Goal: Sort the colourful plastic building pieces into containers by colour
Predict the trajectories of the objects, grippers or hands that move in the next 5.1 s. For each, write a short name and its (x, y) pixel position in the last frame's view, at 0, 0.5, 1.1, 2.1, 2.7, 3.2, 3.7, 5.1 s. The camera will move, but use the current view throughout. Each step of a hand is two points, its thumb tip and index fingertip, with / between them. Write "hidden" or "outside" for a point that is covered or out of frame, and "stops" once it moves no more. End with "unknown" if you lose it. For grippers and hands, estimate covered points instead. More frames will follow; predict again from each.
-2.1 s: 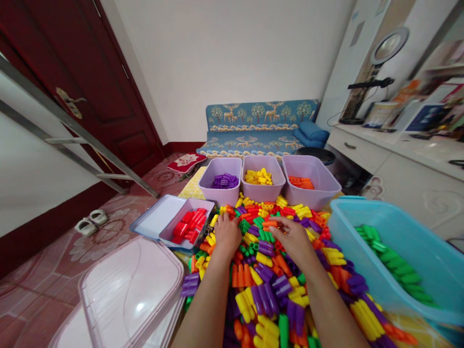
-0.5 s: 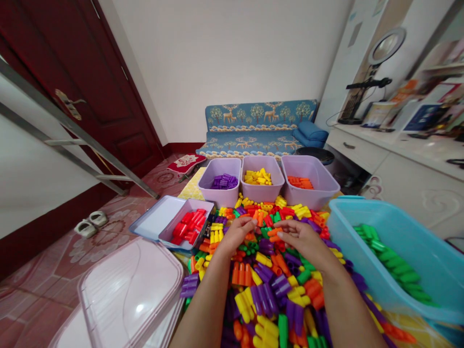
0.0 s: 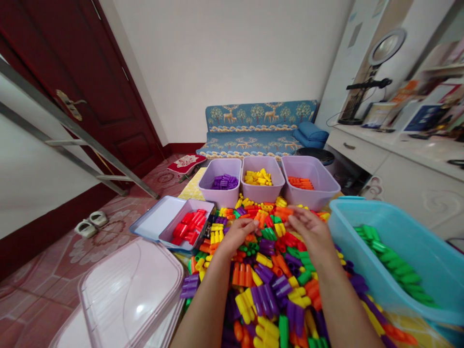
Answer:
orange building piece: (251, 236) (245, 229) (238, 222) (266, 233) (300, 181) (297, 181) hidden hidden
orange building piece: hidden (267, 227) (272, 248) hidden hidden hidden hidden hidden
green building piece: hidden hidden hidden hidden (258, 223) (256, 226) (256, 220) (269, 233)
left hand: (259, 221)/(261, 234) (267, 232)/(266, 244) (228, 206)/(245, 208) (263, 224)/(266, 241) (252, 216)/(255, 218) (255, 236)/(259, 220) (264, 225)/(260, 211) (265, 236)/(267, 227)
right hand: (288, 219)/(288, 211) (265, 232)/(264, 222) (275, 242)/(272, 238) (267, 239)/(263, 228) (312, 210)/(308, 200) (274, 238)/(268, 225) (270, 230)/(267, 217) (264, 236)/(263, 219)

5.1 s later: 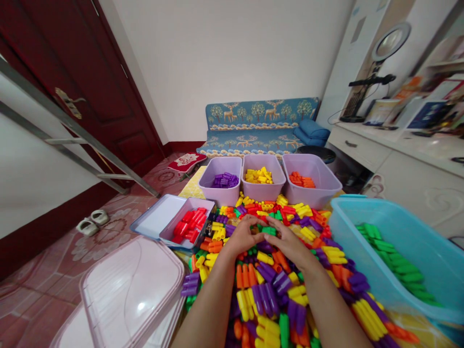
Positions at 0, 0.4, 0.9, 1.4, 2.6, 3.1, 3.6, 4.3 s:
green building piece: (269, 231) (268, 227) (273, 224) (376, 224) hidden hidden hidden hidden
green building piece: hidden hidden (255, 229) (252, 219) hidden hidden hidden hidden
purple building piece: hidden (264, 247) (264, 247) (264, 247) (265, 244) (237, 162) hidden hidden
left hand: (266, 234)/(267, 225) (266, 230)/(263, 221) (265, 237)/(263, 225) (252, 214)/(250, 211) (254, 217)/(258, 220) (254, 221)/(258, 220) (255, 221)/(258, 220) (263, 218)/(268, 214)
right hand: (265, 234)/(263, 217) (265, 232)/(262, 219) (272, 230)/(273, 219) (373, 218)/(363, 221) (274, 243)/(271, 241) (267, 212)/(269, 198) (269, 231)/(265, 221) (288, 337)/(276, 298)

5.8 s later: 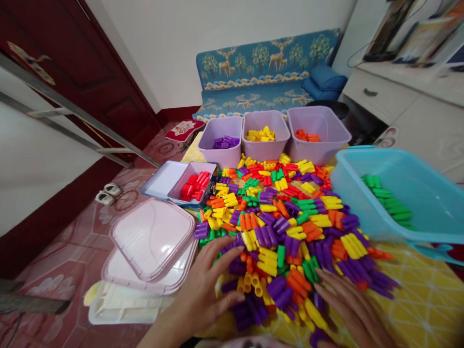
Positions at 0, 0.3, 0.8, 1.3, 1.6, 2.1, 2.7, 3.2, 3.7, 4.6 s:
pile of mixed colourful building pieces: (279, 230) (278, 228) (276, 208) (276, 214) (276, 214) (277, 210) (277, 212) (277, 212) (269, 209) (267, 217)
left hand: (242, 294)/(242, 250) (236, 311)/(248, 267) (257, 227)/(262, 197) (241, 250)/(250, 216) (228, 319)/(248, 271) (257, 252)/(274, 228) (260, 211)/(255, 190) (259, 211)/(255, 190) (255, 214)/(253, 189) (255, 194)/(261, 179)
right hand: (323, 326)/(316, 288) (313, 312)/(306, 279) (278, 224)/(269, 199) (293, 236)/(287, 210) (305, 319)/(284, 264) (274, 253)/(267, 222) (368, 276)/(374, 254) (312, 247)/(334, 218) (262, 190)/(277, 167) (276, 192)/(278, 182)

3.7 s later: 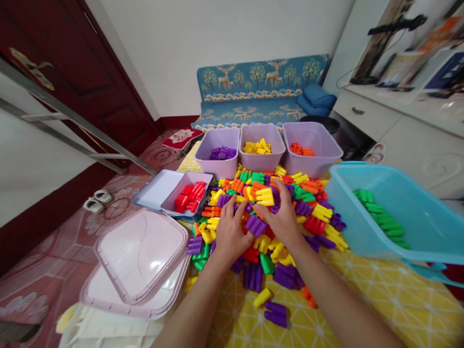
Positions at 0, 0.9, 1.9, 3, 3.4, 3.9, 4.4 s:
yellow building piece: hidden hidden (261, 184) (271, 193) (273, 160) hidden hidden
yellow building piece: hidden hidden hidden (257, 201) (262, 203) (261, 201) (268, 201)
left hand: (251, 228)/(249, 202) (251, 206)/(257, 191) (250, 188)/(255, 186) (249, 204)/(259, 197) (249, 194)/(251, 184) (249, 193)/(249, 200) (245, 194)/(247, 191)
right hand: (258, 203)/(273, 180) (272, 205)/(274, 194) (261, 196)/(258, 188) (271, 192)/(269, 186) (286, 184)/(290, 165) (261, 207)/(254, 190) (265, 198)/(262, 191)

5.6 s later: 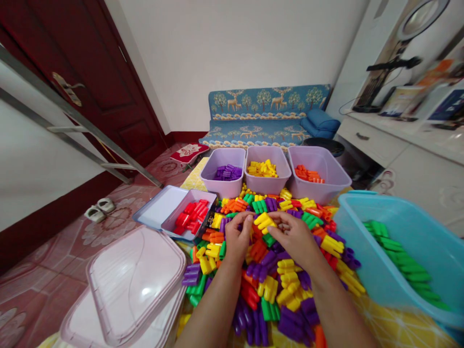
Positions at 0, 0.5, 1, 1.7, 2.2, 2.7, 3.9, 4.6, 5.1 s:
yellow building piece: (265, 222) (269, 165) hidden hidden hidden hidden hidden hidden hidden
purple building piece: (271, 204) (271, 204) (270, 206) (265, 223) (263, 221) (238, 167) hidden hidden hidden
green building piece: hidden hidden hidden hidden hidden (255, 215) (265, 222) (338, 198) hidden
left hand: (251, 217)/(255, 216) (252, 217)/(256, 217) (255, 218)/(258, 218) (268, 228)/(265, 215) (253, 217)/(255, 215) (244, 215)/(248, 213) (257, 219)/(259, 217) (256, 218)/(260, 225) (256, 219)/(260, 225)
right hand: (269, 227)/(265, 218) (295, 211)/(298, 192) (269, 215)/(265, 195) (269, 229)/(264, 218) (267, 224)/(266, 211) (258, 197)/(257, 179) (269, 225)/(267, 216) (334, 211)/(338, 202) (293, 224)/(293, 212)

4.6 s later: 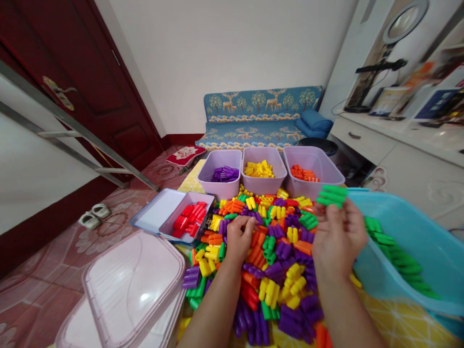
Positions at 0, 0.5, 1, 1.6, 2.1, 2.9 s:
purple building piece: (293, 221) (294, 221) (267, 218) (266, 220) (267, 220) hidden
left hand: (254, 219)/(258, 225) (254, 219)/(258, 225) (252, 217)/(259, 223) (260, 223)/(260, 225) (262, 225)/(262, 220) (244, 219)/(248, 213)
right hand: (329, 208)/(332, 199) (290, 222)/(290, 211) (272, 217)/(270, 216) (268, 221)/(268, 214) (269, 224)/(268, 217) (260, 195)/(262, 171)

